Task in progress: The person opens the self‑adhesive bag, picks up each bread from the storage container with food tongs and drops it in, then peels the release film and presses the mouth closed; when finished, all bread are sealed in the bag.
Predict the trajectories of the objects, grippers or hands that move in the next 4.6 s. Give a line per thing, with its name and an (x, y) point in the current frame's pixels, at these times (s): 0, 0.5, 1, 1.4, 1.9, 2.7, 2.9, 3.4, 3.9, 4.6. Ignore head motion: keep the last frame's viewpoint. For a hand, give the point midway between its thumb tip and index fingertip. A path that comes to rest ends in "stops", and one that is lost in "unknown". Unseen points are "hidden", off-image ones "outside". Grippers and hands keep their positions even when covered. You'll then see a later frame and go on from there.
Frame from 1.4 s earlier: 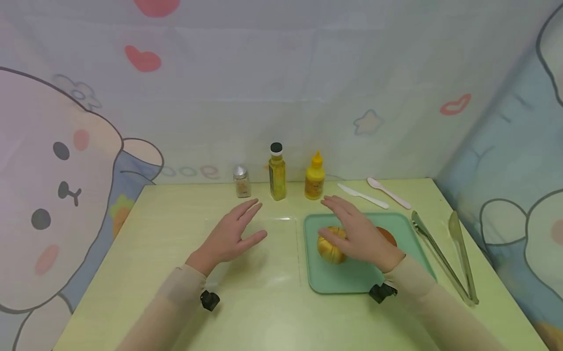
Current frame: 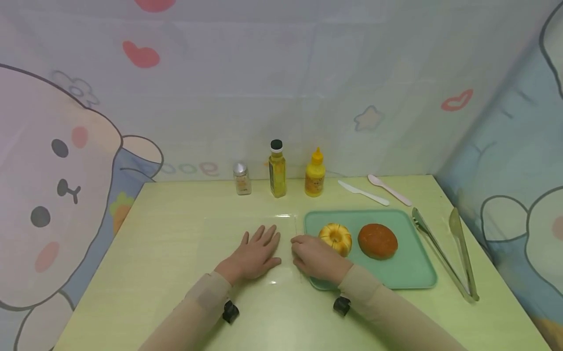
metal food tongs: (452, 255) (452, 255) (452, 255) (452, 255) (452, 255) (452, 255) (452, 255) (453, 259) (456, 257) (466, 253)
right hand: (291, 252) (292, 253) (290, 256) (287, 255) (286, 248) (376, 223) (404, 224) (442, 243) (445, 250) (456, 241)

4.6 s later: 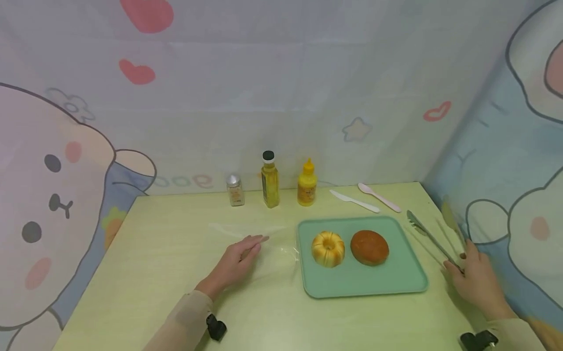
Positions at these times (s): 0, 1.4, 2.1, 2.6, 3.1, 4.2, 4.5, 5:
metal food tongs: (451, 253) (412, 260) (403, 258) (406, 252) (380, 238) (322, 247) (316, 248) (307, 249)
brown oval bun: (369, 248) (369, 248) (370, 248) (371, 240) (346, 226) (291, 247) (286, 249) (279, 253)
right hand: (444, 244) (406, 254) (400, 255) (403, 251) (382, 239) (325, 244) (319, 244) (310, 244)

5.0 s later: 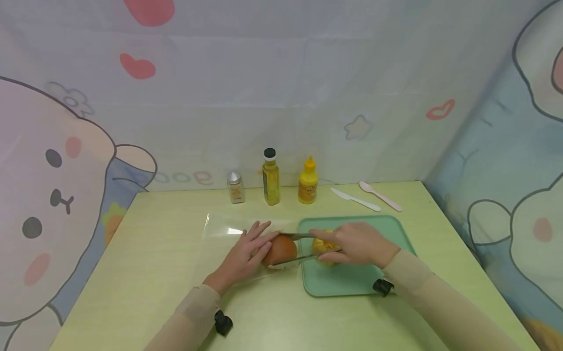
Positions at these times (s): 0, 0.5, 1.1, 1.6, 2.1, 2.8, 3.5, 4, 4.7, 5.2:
metal food tongs: (307, 248) (299, 245) (290, 247) (290, 247) (290, 246) (286, 247) (283, 248) (288, 247) (328, 241) (356, 242)
brown oval bun: (279, 251) (271, 248) (264, 249) (261, 249) (262, 250) (259, 250) (249, 251) (253, 255) stops
right hand: (310, 242) (300, 241) (291, 244) (291, 245) (290, 245) (287, 247) (286, 249) (287, 245) (325, 238) (353, 240)

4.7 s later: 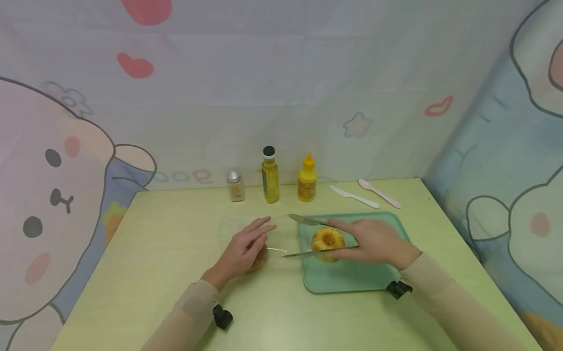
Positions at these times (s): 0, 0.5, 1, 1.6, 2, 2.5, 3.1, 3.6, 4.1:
metal food tongs: (327, 238) (355, 239) (367, 249) (364, 250) (366, 246) (359, 235) (346, 237) (339, 238) (341, 236)
yellow ridged bread: (328, 244) (328, 244) (328, 244) (328, 244) (329, 240) (321, 227) (304, 233) stops
right hand: (324, 235) (352, 237) (363, 246) (364, 247) (366, 243) (362, 234) (347, 236) (340, 235) (340, 234)

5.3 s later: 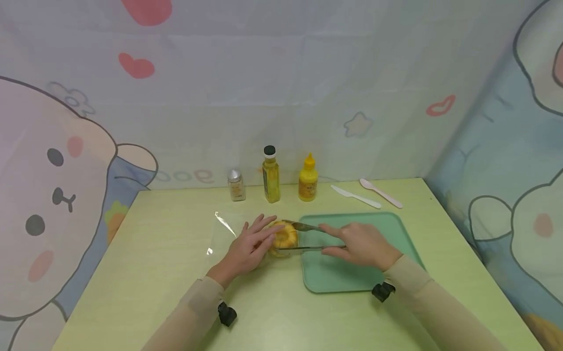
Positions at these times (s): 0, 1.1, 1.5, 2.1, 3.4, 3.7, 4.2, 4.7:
metal food tongs: (317, 239) (330, 241) (362, 232) (418, 226) (452, 260) stops
left hand: (277, 229) (275, 226) (275, 223) (276, 225) (281, 213) (291, 214) (295, 213) (299, 217)
right hand: (315, 237) (329, 237) (361, 232) (412, 228) (444, 260) (442, 264) (428, 245) (355, 245)

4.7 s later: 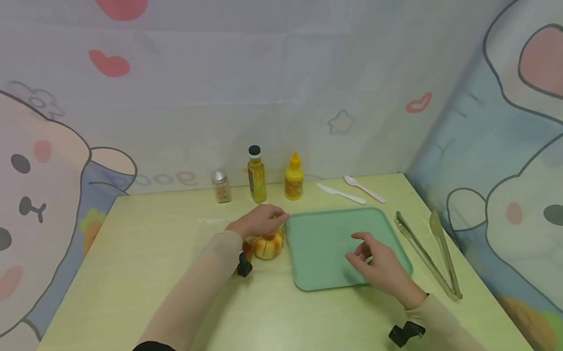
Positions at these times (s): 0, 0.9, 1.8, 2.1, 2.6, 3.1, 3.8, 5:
clear plastic bag: (242, 248) (241, 248) (263, 247) (269, 238) (271, 224) (267, 224) (261, 228) (258, 234)
brown oval bun: (243, 253) (243, 253) (257, 259) (266, 251) (270, 238) (270, 239) (272, 242) (270, 248)
yellow ridged bread: (267, 243) (267, 243) (275, 227) (275, 221) (269, 216) (263, 215) (250, 222) (245, 232)
left hand: (286, 216) (287, 215) (266, 189) (260, 190) (245, 190) (235, 198) (223, 203) (216, 207)
right hand: (342, 242) (279, 261) (294, 234) (299, 221) (300, 209) (295, 203) (289, 192) (284, 195)

